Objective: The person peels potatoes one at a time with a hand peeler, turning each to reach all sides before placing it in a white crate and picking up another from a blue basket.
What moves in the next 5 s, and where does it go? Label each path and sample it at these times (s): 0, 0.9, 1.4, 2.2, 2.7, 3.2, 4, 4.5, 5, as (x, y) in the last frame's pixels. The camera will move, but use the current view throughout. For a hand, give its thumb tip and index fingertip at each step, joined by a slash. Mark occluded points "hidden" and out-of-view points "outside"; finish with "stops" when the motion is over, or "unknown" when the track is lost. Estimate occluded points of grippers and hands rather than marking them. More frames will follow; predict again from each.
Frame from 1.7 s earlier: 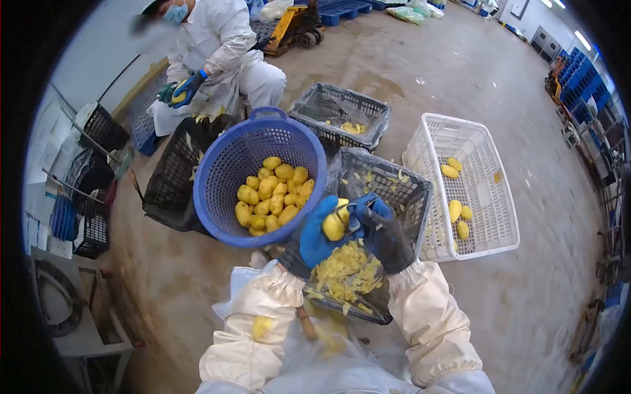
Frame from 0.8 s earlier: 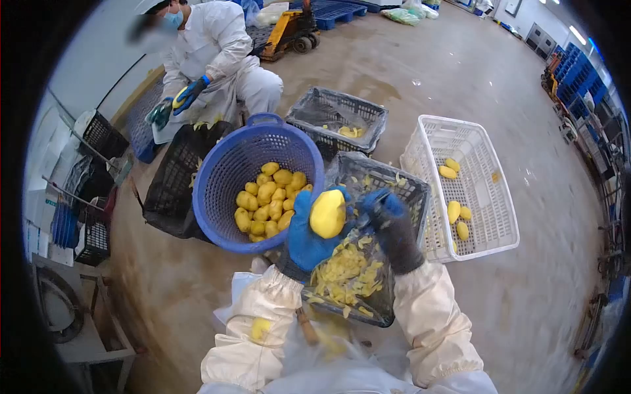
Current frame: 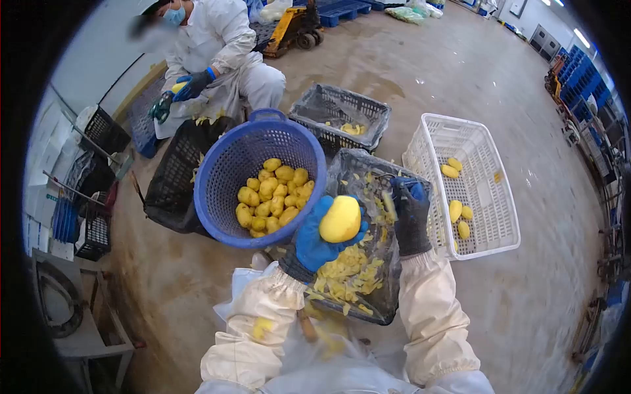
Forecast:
plump oval yellow potato: (340, 220) (328, 203) (323, 210) (339, 219) (344, 224) (329, 213) (339, 214) (443, 224) hidden
metal hand peeler: (398, 188) (338, 219) (375, 195) (392, 189) (398, 192) (347, 213) (412, 193) (435, 194) (408, 208)
left hand: (320, 197)/(345, 198) (311, 193)/(328, 192) (309, 196)/(328, 196) (335, 220)/(335, 204) (331, 205)/(350, 204) (316, 194)/(343, 200) (328, 196)/(364, 198) (407, 204)/(419, 202) (284, 183)/(277, 180)
right hand: (377, 198)/(377, 192) (352, 209)/(351, 211) (360, 203)/(361, 196) (383, 190)/(377, 188) (399, 185)/(392, 187) (360, 209)/(361, 207) (429, 184)/(417, 187) (445, 196)/(435, 193) (427, 189)/(413, 196)

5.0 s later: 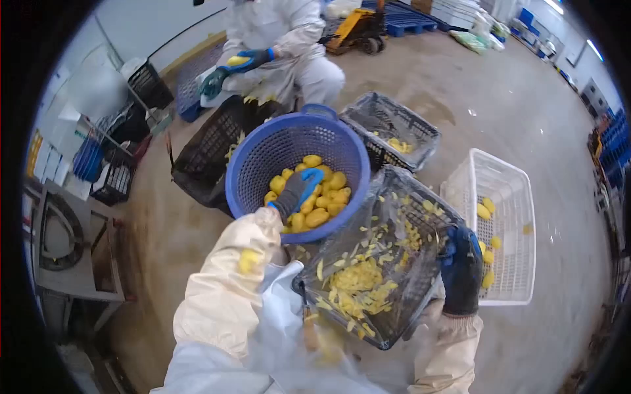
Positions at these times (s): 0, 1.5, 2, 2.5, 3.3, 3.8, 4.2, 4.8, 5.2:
long yellow potato: hidden (385, 256) (370, 232) (380, 261) (380, 262) (378, 243) (383, 249) (370, 238) (368, 235)
metal hand peeler: (446, 246) (450, 231) (365, 263) (431, 231) (432, 229) (425, 237) (432, 236) (420, 235) (435, 228)
left hand: (324, 185)/(317, 181) (381, 232)/(402, 237) (366, 221)/(386, 220) (384, 245)/(402, 248) (381, 236)/(398, 245) (376, 225)/(390, 227) (380, 230)/(399, 238) (364, 219)/(377, 220) (360, 214)/(374, 217)
right hand: (470, 233)/(454, 235) (447, 227)/(440, 226) (388, 249)/(389, 246) (432, 230)/(430, 230) (430, 231)/(429, 228) (421, 236)/(419, 231) (435, 231)/(430, 229) (416, 236)/(416, 231) (422, 232)/(425, 227)

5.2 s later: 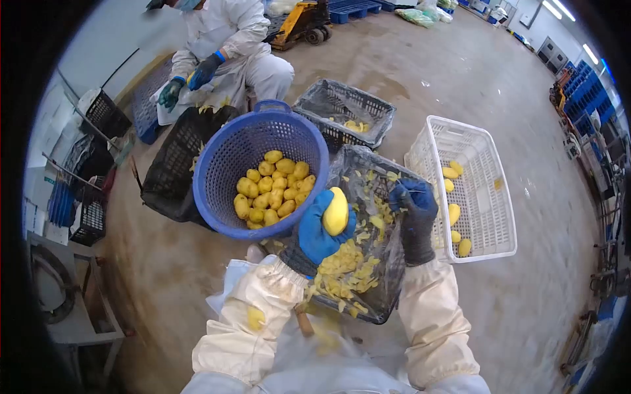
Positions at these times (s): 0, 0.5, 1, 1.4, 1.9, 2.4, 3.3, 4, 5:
long yellow potato: (335, 212) (344, 211) (345, 216) (357, 223) (362, 224) (347, 212) (339, 207) (356, 223) (348, 216)
metal hand peeler: (397, 191) (373, 213) (355, 219) (407, 192) (408, 196) (411, 191) (368, 206) (410, 194) (388, 203)
left hand: (323, 193)/(337, 194) (336, 193)/(359, 196) (337, 196)/(360, 203) (351, 211)/(368, 205) (375, 238)/(369, 192) (340, 199)/(354, 191) (323, 190)/(336, 188) (356, 207)/(369, 201) (344, 195)/(362, 197)
right hand: (386, 197)/(387, 193) (379, 204)/(375, 206) (370, 209)/(369, 208) (408, 188)/(400, 191) (416, 188)/(403, 191) (415, 189)/(405, 194) (375, 200)/(375, 201) (414, 185)/(406, 187) (386, 200)/(382, 199)

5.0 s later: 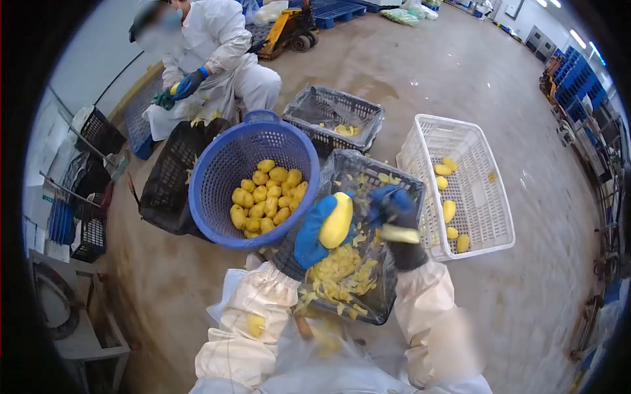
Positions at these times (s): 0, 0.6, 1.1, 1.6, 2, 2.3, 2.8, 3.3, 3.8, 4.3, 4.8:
long yellow potato: (336, 220) (336, 226) (361, 233) (443, 231) hidden hidden hidden hidden hidden hidden hidden
short oval yellow potato: hidden hidden hidden hidden hidden hidden hidden (290, 183) (338, 234) (325, 218) (332, 230)
metal hand peeler: (376, 205) (400, 193) (422, 198) (426, 198) (416, 203) (366, 205) (348, 193) (353, 194) (398, 189) (342, 223) (361, 207)
left hand: (331, 200)/(349, 200) (328, 200)/(353, 208) (360, 213)/(371, 212) (442, 226)/(445, 221) (383, 210)/(385, 205) (271, 187)/(268, 188) (308, 207)/(300, 203) (288, 170)/(301, 172) (326, 208)/(350, 210) (310, 198)/(340, 200) (338, 223)/(344, 208)
right hand: (373, 201)/(369, 201) (396, 188)/(391, 190) (425, 191)/(415, 194) (432, 195)/(423, 194) (430, 195)/(416, 196) (377, 192)/(370, 202) (355, 184)/(353, 193) (360, 188)/(354, 193) (399, 185)/(395, 187) (348, 223)/(346, 217) (370, 196)/(368, 197)

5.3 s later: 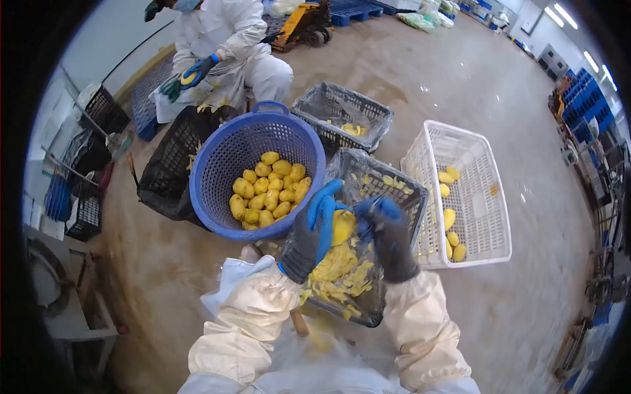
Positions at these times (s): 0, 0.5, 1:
metal hand peeler: (360, 213) (364, 216) (341, 224)
left hand: (330, 200)/(337, 188) (333, 206)/(342, 198) (340, 214)/(330, 186)
right hand: (381, 199)/(373, 205) (382, 199)/(375, 206) (365, 211)/(357, 214)

